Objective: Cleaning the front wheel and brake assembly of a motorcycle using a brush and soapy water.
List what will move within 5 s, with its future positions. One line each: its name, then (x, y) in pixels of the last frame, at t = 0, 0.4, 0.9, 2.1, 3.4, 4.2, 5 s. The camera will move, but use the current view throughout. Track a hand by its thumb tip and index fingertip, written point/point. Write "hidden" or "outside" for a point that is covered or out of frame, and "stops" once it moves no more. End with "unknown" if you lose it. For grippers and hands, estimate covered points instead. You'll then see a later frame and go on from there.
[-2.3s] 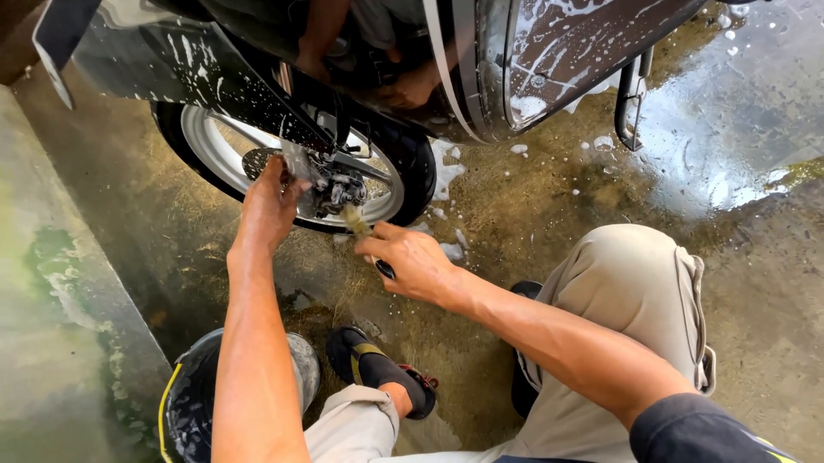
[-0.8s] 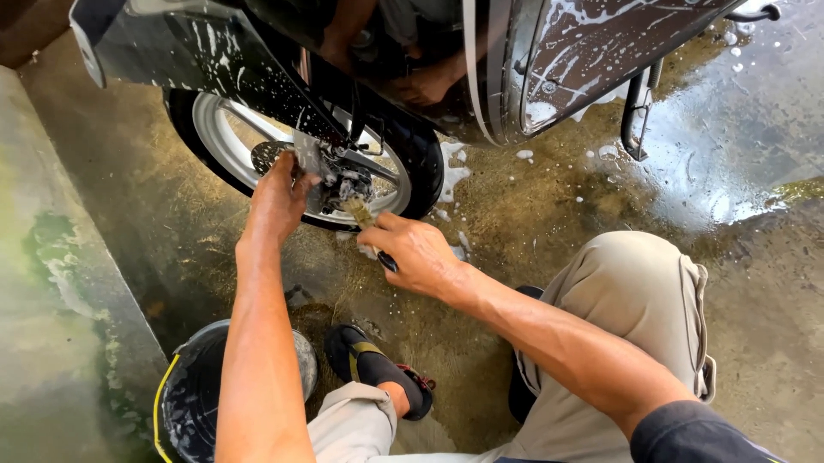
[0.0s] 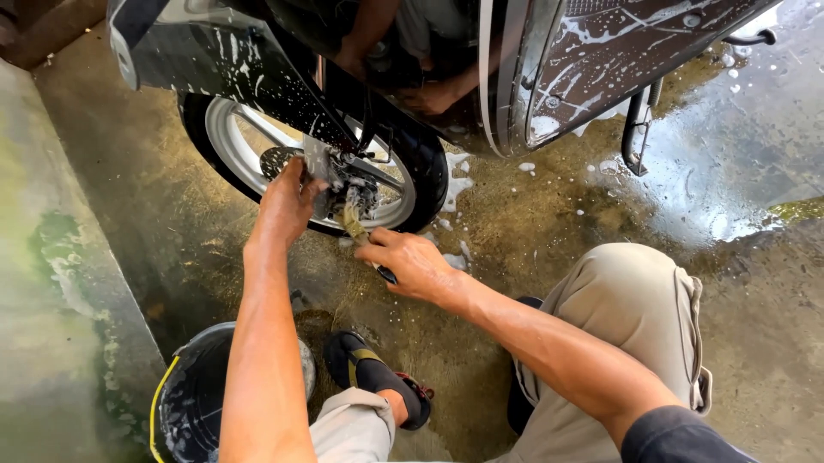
small paintbrush with black-tipped handle: (363, 242) (362, 257) (394, 208) (402, 193) (274, 206) (273, 208) (284, 225)
left hand: (328, 190)/(307, 169) (329, 185)/(310, 167) (331, 179)/(313, 157) (318, 159)/(306, 136) (311, 164)/(318, 153) (289, 153)/(285, 136) (271, 181)/(252, 132)
right hand: (379, 266)/(369, 262) (364, 268)/(361, 264) (393, 215)/(383, 211) (399, 190)/(392, 184) (276, 221)/(279, 206) (279, 212)/(273, 207) (293, 225)/(281, 228)

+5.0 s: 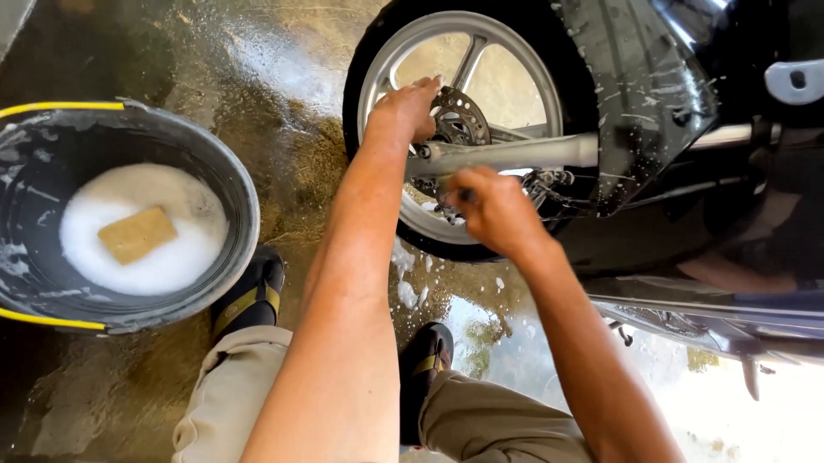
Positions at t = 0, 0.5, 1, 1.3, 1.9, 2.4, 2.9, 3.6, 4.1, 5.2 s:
small paintbrush with black-tipped handle: (456, 195) (468, 178) (472, 179) (476, 176) (481, 209) (468, 217) (438, 217) (447, 216) (439, 233) (412, 218)
left hand: (409, 124)/(436, 79) (409, 128)/(435, 80) (412, 127)/(435, 80) (414, 129)/(435, 82) (425, 132)/(431, 92) (420, 131)/(427, 88) (426, 136)/(428, 91) (431, 136)/(430, 90) (429, 135)/(420, 96) (417, 167)/(413, 168)
right hand: (460, 204)/(451, 194) (468, 188)/(466, 178) (469, 188)/(468, 181) (475, 184)/(472, 178) (476, 218)/(482, 210) (466, 242)/(461, 220) (449, 251)/(437, 219) (448, 243)/(443, 223) (432, 254)/(431, 242) (412, 245)/(410, 233)

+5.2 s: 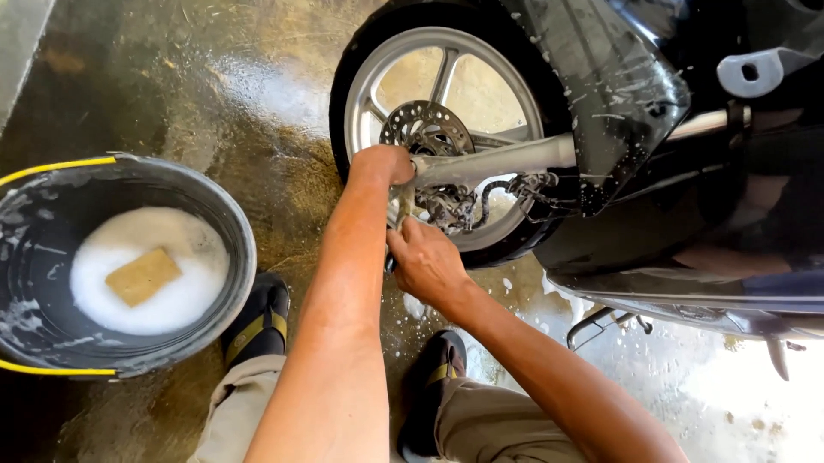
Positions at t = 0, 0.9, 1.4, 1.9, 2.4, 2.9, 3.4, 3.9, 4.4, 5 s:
small paintbrush with black-tipped handle: (399, 225) (432, 202) (409, 226) (449, 225) (453, 222) (490, 202) (497, 194) (505, 214) (488, 218) (478, 215)
left hand: (402, 173)/(399, 174) (393, 166)/(386, 168) (400, 154)/(400, 159) (416, 152)/(418, 155) (463, 154)/(467, 156) (490, 146)/(485, 159) (498, 144)/(493, 157) (496, 145)/(494, 152) (511, 140)/(504, 154) (521, 139)/(531, 138)
right hand: (402, 251)/(398, 240) (422, 231)/(422, 218) (415, 266)/(407, 244) (440, 252)/(440, 240) (448, 243)/(444, 236) (478, 228)/(473, 228) (477, 237)/(470, 223) (490, 245)/(481, 236) (474, 251)/(462, 246) (465, 239)/(460, 240)

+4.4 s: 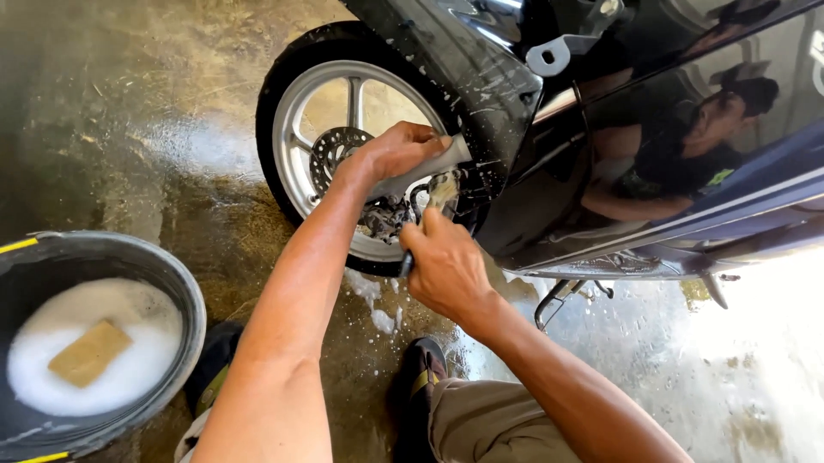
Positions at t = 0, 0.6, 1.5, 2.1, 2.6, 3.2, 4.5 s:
small paintbrush with black-tipped handle: (427, 216) (417, 215) (430, 216) (443, 210) (440, 212) (414, 224) (385, 217)
left hand: (438, 143)/(436, 157) (446, 140)/(455, 138) (460, 140)/(451, 148) (457, 142)/(448, 153) (463, 136)/(455, 141) (348, 145)/(345, 132) (341, 160)/(336, 131)
right hand: (422, 249)/(409, 247) (411, 240)/(406, 242) (418, 233)/(414, 239) (429, 228)/(424, 232) (432, 234)/(433, 230) (413, 248)/(408, 249) (398, 248)/(386, 247)

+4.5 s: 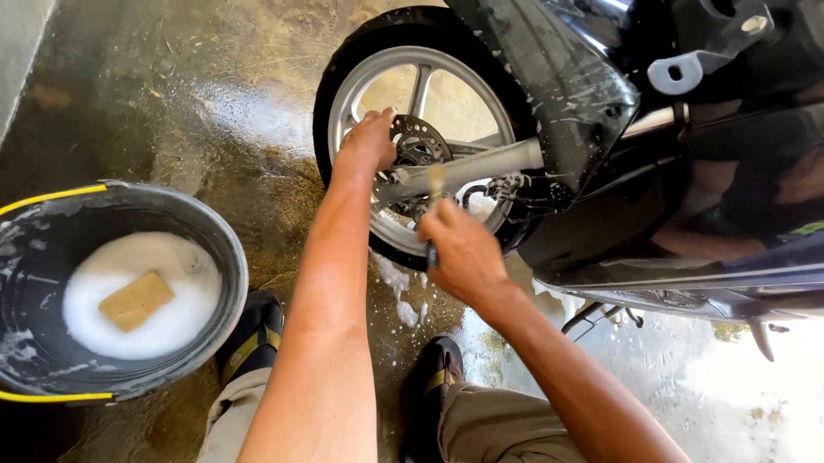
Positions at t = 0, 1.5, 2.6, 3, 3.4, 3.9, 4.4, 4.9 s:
small paintbrush with black-tipped handle: (434, 210) (451, 202) (411, 229) (436, 224) (427, 227) (441, 204) (443, 196) (450, 190)
left hand: (389, 146)/(388, 117) (384, 138)/(383, 111) (386, 150)/(382, 112) (383, 150)/(380, 113) (382, 150)/(378, 113) (383, 153)/(379, 115) (405, 133)/(393, 135) (461, 148)/(436, 162)
right hand: (442, 242)/(431, 239) (455, 220)/(440, 210) (420, 253)/(408, 239) (432, 248)/(432, 239) (436, 250)/(422, 233) (444, 235)/(432, 219) (451, 233)/(436, 210) (454, 230)/(436, 202)

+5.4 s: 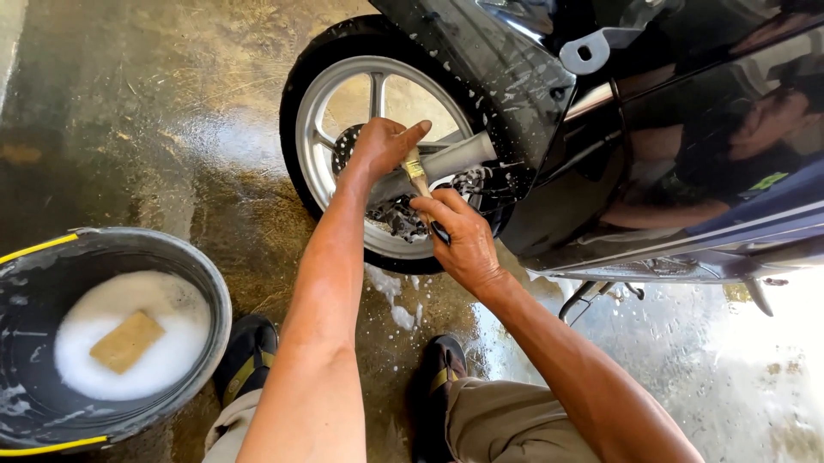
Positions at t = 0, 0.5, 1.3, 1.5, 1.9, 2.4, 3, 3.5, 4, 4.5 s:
small paintbrush with black-tipped handle: (424, 192) (425, 197) (447, 218) (433, 220) (403, 231) (399, 197) (388, 174) (381, 195) (401, 177) (438, 220)
left hand: (424, 129)/(408, 157) (415, 114)/(401, 166) (400, 179)/(409, 168) (391, 173)/(390, 171) (373, 177)/(388, 169) (351, 172)/(366, 165) (355, 184)/(355, 190) (350, 199)/(351, 212) (354, 199)/(353, 212) (354, 190)/(352, 195)
right hand: (422, 215)/(409, 204) (436, 239)/(415, 216) (444, 237)/(435, 232) (434, 240)/(427, 233) (412, 251)/(412, 246) (399, 209)/(388, 201) (382, 174)/(378, 174) (385, 196)/(378, 194) (398, 183)/(392, 183) (431, 236)/(429, 228)

